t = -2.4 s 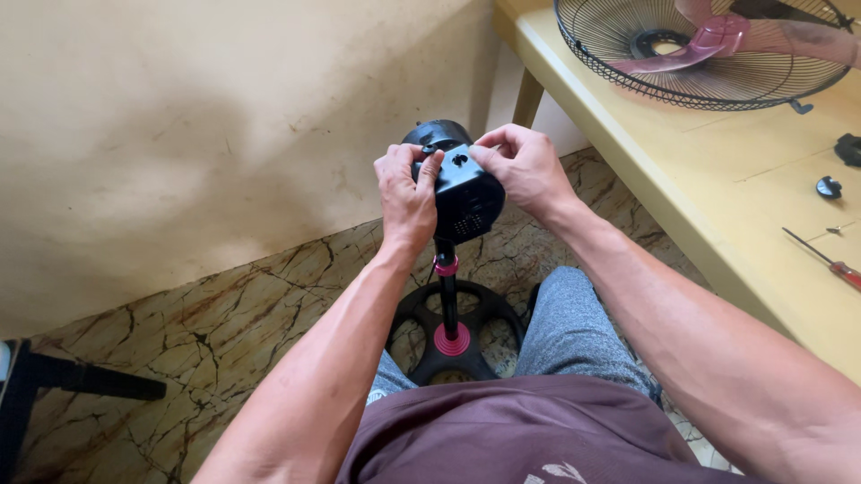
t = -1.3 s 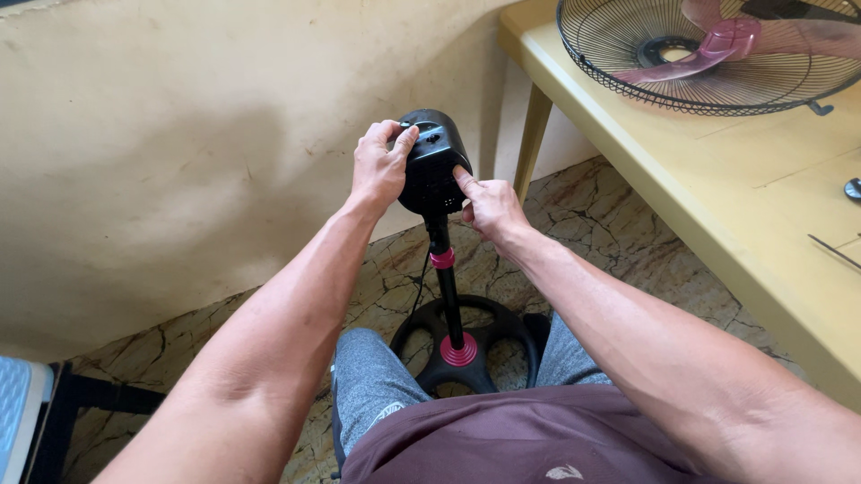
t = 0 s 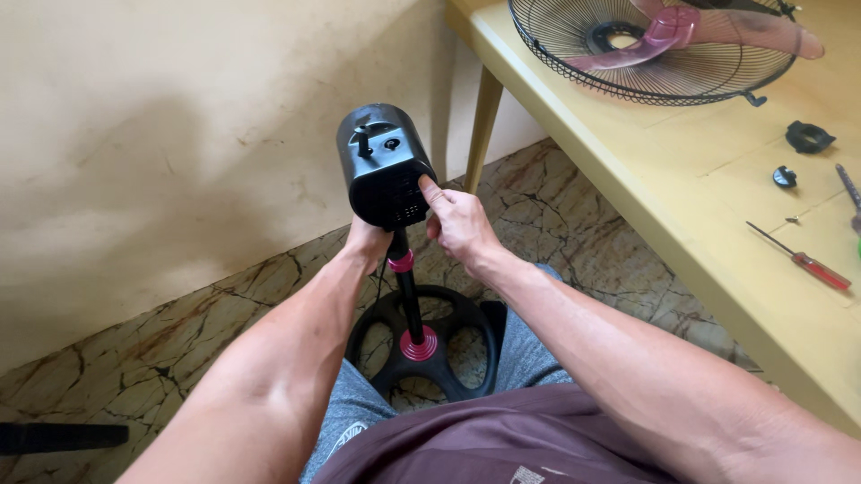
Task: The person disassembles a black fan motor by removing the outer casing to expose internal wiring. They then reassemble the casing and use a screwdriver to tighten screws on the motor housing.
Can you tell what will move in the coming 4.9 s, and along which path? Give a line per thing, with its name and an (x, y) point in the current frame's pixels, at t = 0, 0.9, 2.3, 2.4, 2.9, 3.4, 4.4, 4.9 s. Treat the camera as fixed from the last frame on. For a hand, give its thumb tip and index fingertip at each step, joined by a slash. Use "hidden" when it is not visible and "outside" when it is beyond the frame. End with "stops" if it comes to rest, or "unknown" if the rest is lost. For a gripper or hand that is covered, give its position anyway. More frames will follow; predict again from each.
black stand fan with motor housing: (386, 172) (382, 172) (305, 111) (297, 114) (246, 161) (266, 244) (333, 258) (343, 257)
left hand: (397, 213)/(401, 204) (388, 198)/(342, 156) (292, 123)/(277, 117) (286, 129)/(273, 122) (225, 177)/(216, 188) (230, 270)/(256, 273) (314, 283)/(258, 301) (322, 278)/(279, 287)
right hand: (427, 179)/(428, 220) (432, 224)/(424, 225) (369, 184)/(369, 161) (369, 180)/(368, 157) (388, 217)/(385, 203) (426, 305)/(426, 292) (494, 338)/(483, 328) (484, 350)/(482, 333)

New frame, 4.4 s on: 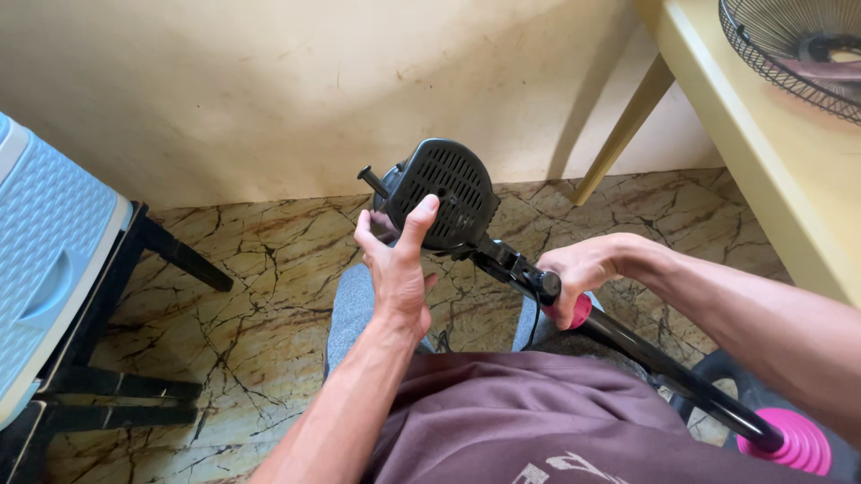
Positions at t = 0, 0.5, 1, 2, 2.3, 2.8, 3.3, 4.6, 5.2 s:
black stand fan with motor housing: (444, 196) (453, 198) (450, 217) (484, 205) stops
left hand: (430, 209)/(366, 212) (439, 207)/(386, 207) (433, 234)/(374, 231) (472, 215)/(414, 210) (461, 229)/(413, 213) (460, 232)/(414, 215) (465, 231)/(409, 213) stops
right hand: (567, 331)/(557, 317) (552, 337)/(554, 321) (572, 353)/(575, 336) (546, 270)/(570, 292) (542, 270)/(568, 296) (544, 263)/(550, 296) (551, 260)/(568, 291) (564, 235)/(569, 276) (589, 261)/(568, 257)

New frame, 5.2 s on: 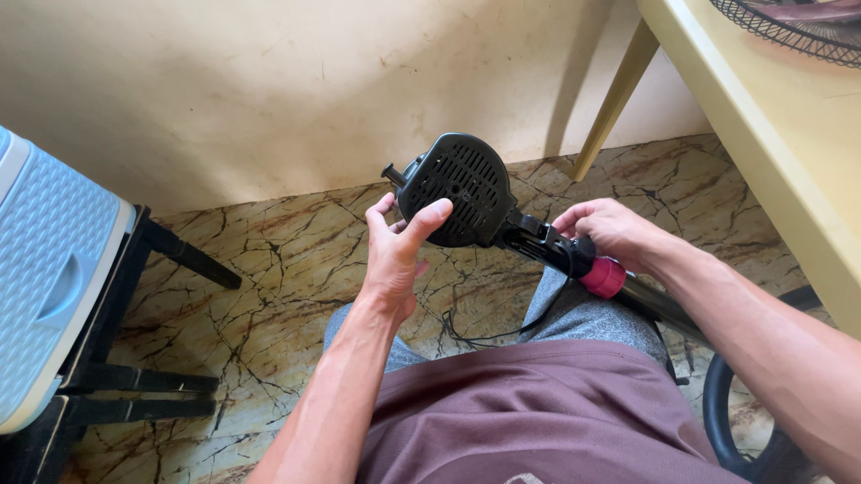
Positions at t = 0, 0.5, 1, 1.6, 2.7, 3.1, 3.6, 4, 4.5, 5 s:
black stand fan with motor housing: (457, 190) (457, 188) (454, 188) (459, 180) (456, 171) (451, 170) (445, 170) (449, 172) (463, 172) (454, 173)
small silver screw: hidden hidden hidden hidden (485, 164) (470, 171) stops
left hand: (439, 212)/(389, 196) (438, 210)/(387, 196) (438, 212)/(386, 196) (439, 206)/(386, 188) (447, 198)/(396, 180) stops
right hand: (575, 235)/(554, 233) (570, 246)/(556, 236) (569, 243)/(558, 234) (577, 239)/(565, 230) (494, 169)/(498, 151) (466, 175)/(482, 159) (452, 176)/(462, 165) (472, 183)/(463, 168) (569, 172)/(547, 190) (483, 179)/(478, 160)

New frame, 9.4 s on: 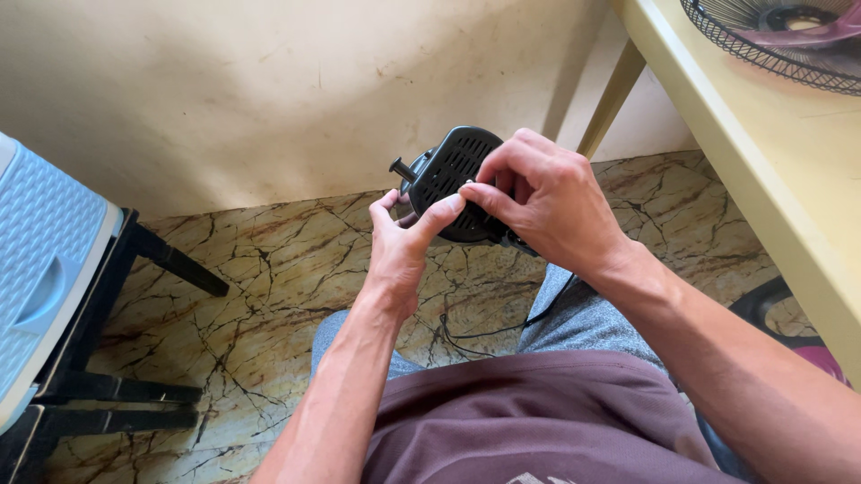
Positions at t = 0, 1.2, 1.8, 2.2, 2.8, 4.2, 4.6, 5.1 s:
black stand fan with motor housing: (452, 179) (451, 180) (465, 188) (466, 189) (468, 186) (459, 184) (459, 184) (474, 186)
right hand: (471, 191)/(481, 178) (467, 190)/(479, 182) (535, 155)/(517, 172) (528, 179)/(503, 207) (496, 181)/(498, 155) (480, 195)/(484, 181) (477, 193)/(484, 181) (579, 173)/(586, 165)

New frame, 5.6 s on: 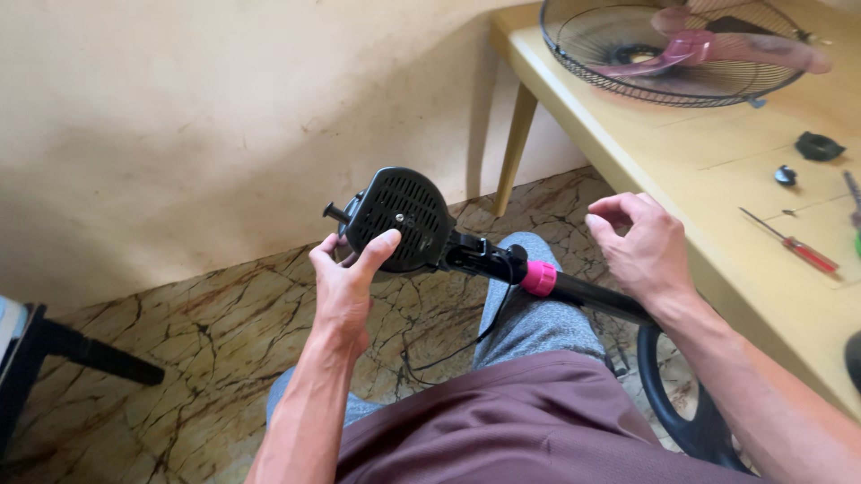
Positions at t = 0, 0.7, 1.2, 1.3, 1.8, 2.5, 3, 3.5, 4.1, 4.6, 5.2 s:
red-handled screwdriver: (792, 243) (775, 225) (732, 230) (716, 231) hidden hidden hidden hidden hidden hidden hidden
right hand: (591, 217)/(594, 210) (770, 248)/(784, 235) (646, 200)/(634, 195) (583, 205)/(575, 208) (471, 215)/(468, 196) (466, 215)/(461, 198) (459, 202)/(445, 191) (453, 193)/(446, 183) (436, 206)/(421, 185) (415, 210)/(415, 180) (423, 195)/(409, 175)

